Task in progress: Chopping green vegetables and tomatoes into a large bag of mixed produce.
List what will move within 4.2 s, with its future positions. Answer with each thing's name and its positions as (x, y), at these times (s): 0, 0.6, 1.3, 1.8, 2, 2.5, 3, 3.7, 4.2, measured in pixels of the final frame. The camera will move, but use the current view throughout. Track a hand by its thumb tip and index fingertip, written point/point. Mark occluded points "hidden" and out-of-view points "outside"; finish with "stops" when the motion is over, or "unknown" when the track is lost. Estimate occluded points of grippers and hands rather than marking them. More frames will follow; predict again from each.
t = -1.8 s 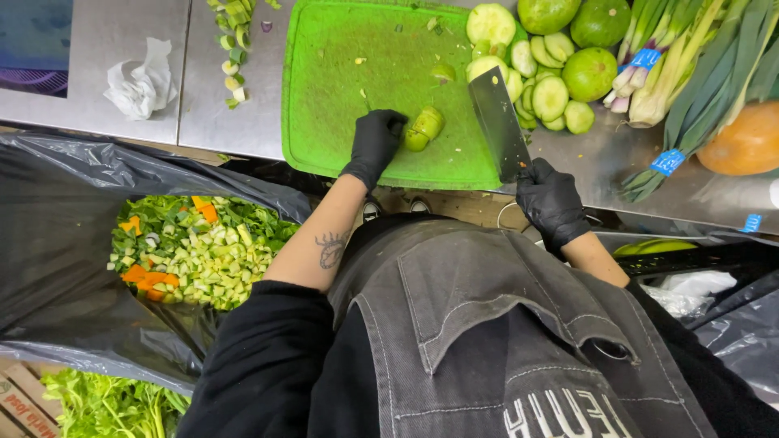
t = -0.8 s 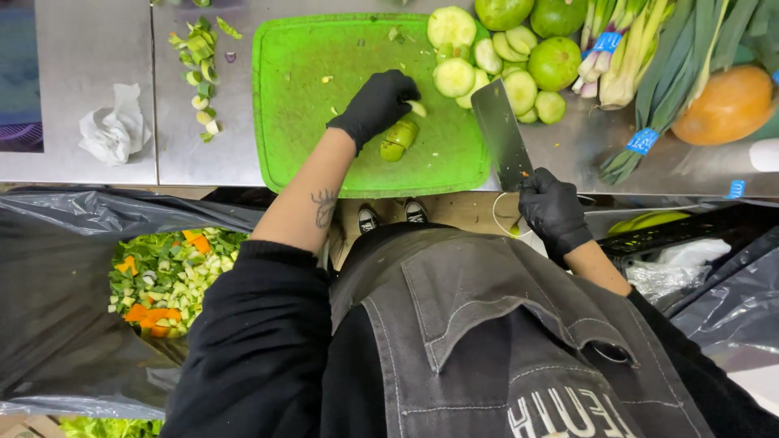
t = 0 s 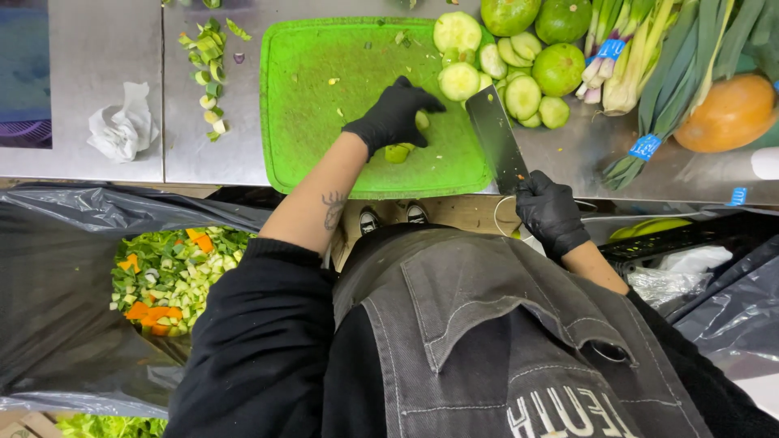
cleaver with black handle: (495, 139) (497, 140) (465, 130) (434, 121) (433, 122) (435, 122) (409, 121) (407, 85) (438, 110)
bunch of cut zucchini pieces: (399, 148) (405, 147) (412, 129) (409, 125) (409, 126) (408, 125) (404, 129) (403, 128) (393, 137)
left hand: (422, 145)/(438, 115) (421, 138)/(427, 122) (423, 155)/(405, 99) (422, 145)/(387, 102) (421, 146)/(386, 104) (415, 143)/(391, 126) (420, 147)/(386, 122) (421, 145)/(383, 116) (412, 149)/(380, 119)
right hand: (522, 190)/(528, 192) (523, 192)/(528, 192) (493, 178)/(498, 173) (466, 163)/(468, 158) (468, 165)/(470, 158) (469, 159)/(470, 163) (451, 165)/(454, 155) (447, 133)/(447, 129) (466, 150)/(471, 150)

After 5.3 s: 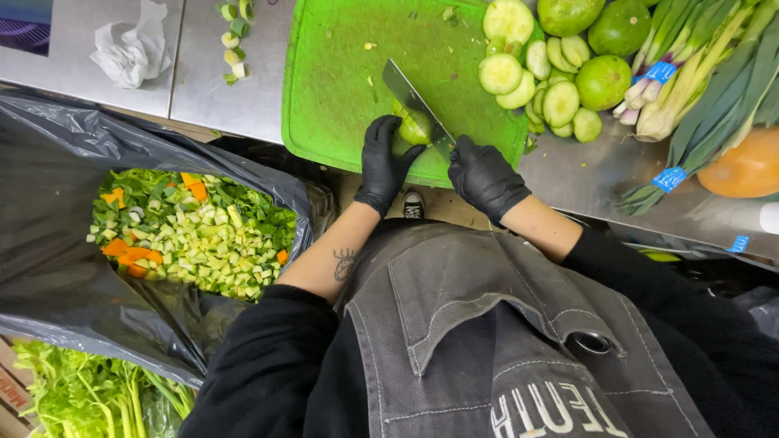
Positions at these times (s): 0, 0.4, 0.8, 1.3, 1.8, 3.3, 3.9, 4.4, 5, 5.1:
cleaver with black handle: (420, 107) (409, 101) (459, 90) (438, 102) (262, 162) (606, 151) (502, 109) (480, 115) (476, 103) (482, 102)
bunch of cut zucchini pieces: (414, 127) (412, 127) (418, 122) (424, 114) (241, 161) hidden hidden hidden hidden hidden
round green zucchini: hidden hidden hidden hidden hidden outside (428, 93) (413, 107) (398, 116) (391, 119)
left hand: (420, 148)/(398, 121) (423, 148)/(401, 119) (422, 147)/(391, 110) (452, 118)/(419, 75) (254, 138)/(214, 120) outside (410, 76)/(425, 86) (416, 129)/(398, 88) (403, 138)/(383, 95) (397, 139)/(371, 101)
right hand: (453, 162)/(457, 153) (443, 147)/(446, 140) (483, 139)/(490, 139) (453, 157)/(450, 157) (333, 180)/(322, 167) (576, 205)/(573, 217) (515, 166)/(514, 175) (498, 170)/(498, 173) (505, 140)/(516, 127) (512, 141)/(526, 126)

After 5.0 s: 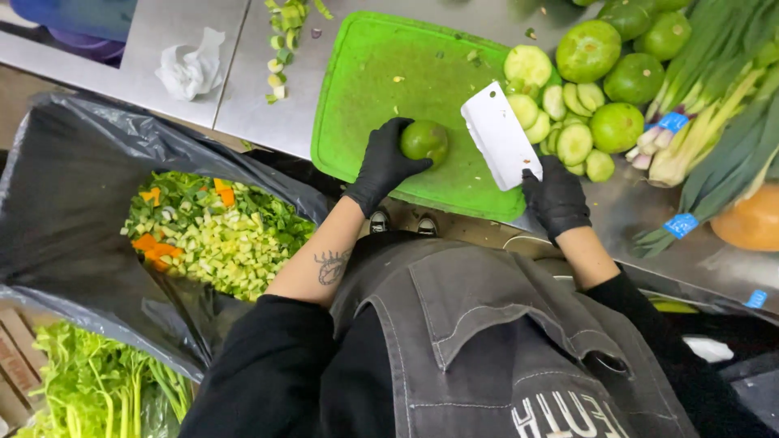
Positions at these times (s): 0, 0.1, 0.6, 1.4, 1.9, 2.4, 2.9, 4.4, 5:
crumpled white paper towel: (190, 67) (190, 67) (190, 67) (246, 46) (456, 124) (447, 126) (415, 115) (450, 157) (417, 137)
round green zucchini: (425, 142) (418, 144) (419, 147) (441, 155) (446, 154) (442, 162) (436, 146) (456, 162) (456, 148)
left hand: (428, 163)/(413, 121) (422, 163)/(400, 126) (427, 172)/(400, 137) (262, 82)/(253, 61) (433, 146)/(436, 127) (430, 147)/(425, 126) (416, 125)/(409, 117) (446, 156)/(450, 139) (404, 131)/(418, 127)
right hand: (525, 173)/(536, 162) (532, 175)/(545, 162) (428, 172)/(442, 126) (442, 175)/(453, 132) (432, 162)/(448, 133) (432, 165)/(450, 130) (432, 156)/(451, 122) (443, 178)/(458, 144) (450, 175)/(471, 135)

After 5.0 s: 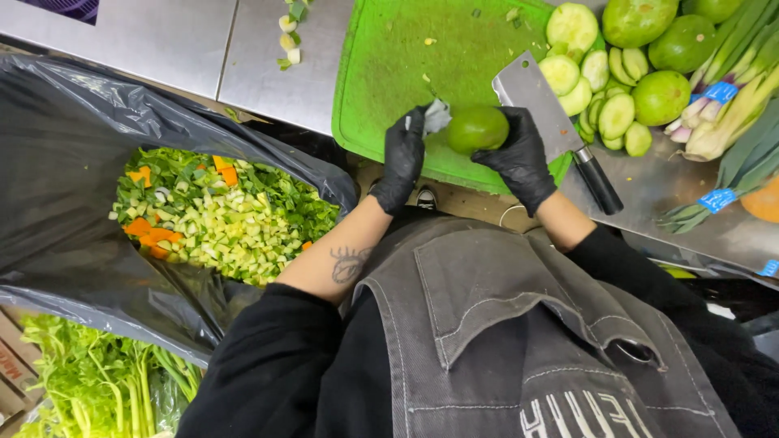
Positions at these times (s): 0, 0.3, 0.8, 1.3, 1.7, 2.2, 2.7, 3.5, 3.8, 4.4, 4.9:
crumpled white paper towel: (435, 117) (494, 113) (475, 126) (461, 135) (447, 77) (522, 104) (535, 99) (412, 50) (363, 48) (276, 44) (276, 44)
round green zucchini: (477, 129) (499, 123) (456, 108) (492, 102) (529, 94) (524, 117) (512, 88) (530, 107) (524, 130) (488, 127) (460, 100)
left hand: (422, 111)/(436, 107) (488, 127)/(492, 96) (425, 101)/(441, 102) (450, 105)/(471, 109) (432, 82)/(450, 75) (505, 147)/(525, 100) (506, 165)/(544, 147) (359, 26)/(396, 13) outside outside (449, 135)/(448, 70)
right hand: (469, 158)/(493, 114) (476, 148)/(496, 102) (471, 133)/(487, 85) (470, 140)/(506, 70) (557, 99)/(537, 67) (533, 125)/(539, 90) (501, 153)/(510, 112) (580, 77)/(508, 90) (559, 109)/(518, 110) (484, 130)/(506, 100) (496, 121)/(517, 85)

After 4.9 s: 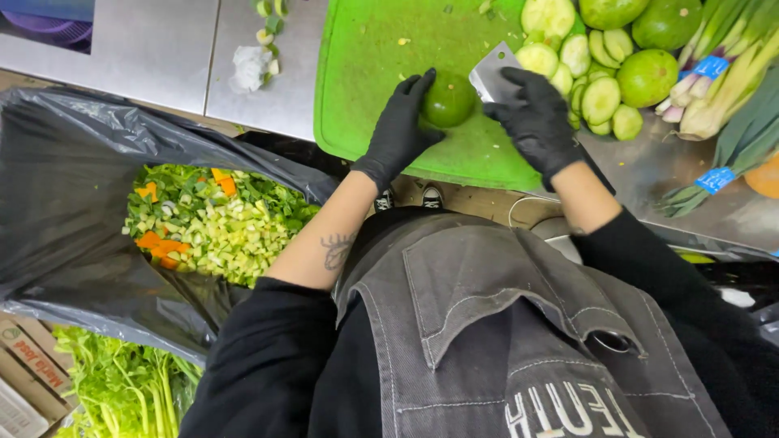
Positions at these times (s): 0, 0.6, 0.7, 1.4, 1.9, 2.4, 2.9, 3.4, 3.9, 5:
cleaver with black handle: (502, 75) (525, 102) (539, 103) (528, 85) (563, 79) (529, 83) (516, 92) (533, 61) (514, 85) (473, 88)
round green zucchini: (447, 100) (464, 111) (463, 111) (464, 103) (457, 110) (444, 98) (440, 106) (456, 104) (465, 108) (441, 117)
zucchini end slice: hidden hidden hidden hidden hidden hidden (499, 88) (566, 24) stops
left hand: (440, 135)/(431, 71) (464, 138)/(458, 84) (465, 136)/(458, 85) (471, 126)/(450, 88) (456, 127)/(457, 95) (445, 87)/(432, 115) (435, 104)/(419, 123) (448, 123)/(433, 127) (462, 116)/(459, 92) (432, 139)/(424, 129)
right hand: (484, 118)/(503, 79) (539, 155)/(553, 133) (543, 161)/(549, 134) (506, 160)/(517, 153) (537, 141)/(547, 140) (504, 153)/(515, 148) (504, 148)/(510, 144) (524, 138)/(528, 130) (506, 136)/(514, 133) (491, 155)/(500, 148)

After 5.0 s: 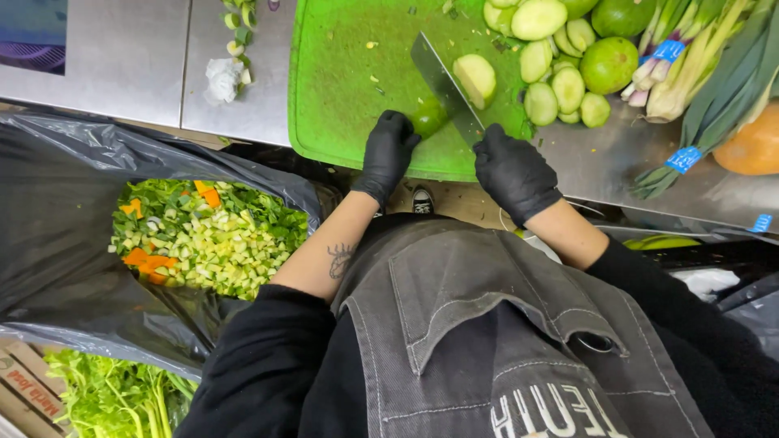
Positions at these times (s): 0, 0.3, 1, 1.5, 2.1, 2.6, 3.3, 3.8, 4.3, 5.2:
cleaver with black handle: (448, 90) (432, 101) (476, 80) (507, 103) (466, 86) (457, 96) (454, 60) (493, 90) (435, 100) (444, 55)
round green zucchini: (425, 114) (424, 118) (431, 111) (434, 119) (436, 109) (437, 108) (439, 106) (436, 110) (421, 117) (412, 109)
left hand: (416, 137)/(408, 127) (416, 136)/(408, 127) (415, 128)/(414, 99) (426, 131)/(461, 100) (444, 135)/(421, 82) (448, 133)/(423, 87) (449, 132)/(423, 85) (449, 133)/(430, 83) (425, 143)/(397, 104) (421, 141)/(394, 104)
right hand: (476, 151)/(485, 144) (468, 159)/(478, 151) (502, 152)/(509, 145) (528, 159)/(543, 163) (491, 143)/(503, 141) (484, 154)/(497, 149) (479, 130)/(488, 127) (509, 143)/(520, 145) (467, 155)/(477, 148) (469, 111)/(473, 108)

